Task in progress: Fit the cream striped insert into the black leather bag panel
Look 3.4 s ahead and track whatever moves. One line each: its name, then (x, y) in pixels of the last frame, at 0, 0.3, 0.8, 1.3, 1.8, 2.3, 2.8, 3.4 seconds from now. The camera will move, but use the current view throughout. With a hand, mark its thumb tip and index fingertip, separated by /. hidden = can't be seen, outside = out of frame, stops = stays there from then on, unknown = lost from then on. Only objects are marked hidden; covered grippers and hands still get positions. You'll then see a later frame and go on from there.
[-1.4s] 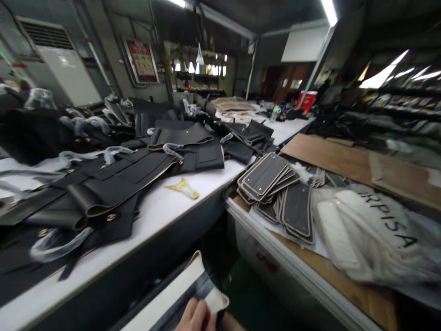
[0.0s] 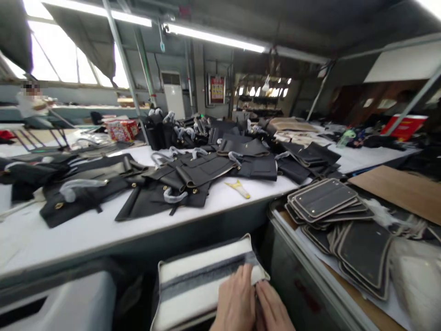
left hand: (247, 288)/(253, 278) (231, 302)/(233, 304) (226, 293)/(228, 300) (199, 312)/(199, 320) (195, 308)/(193, 317) (182, 312)/(185, 316) outside/(166, 328) outside

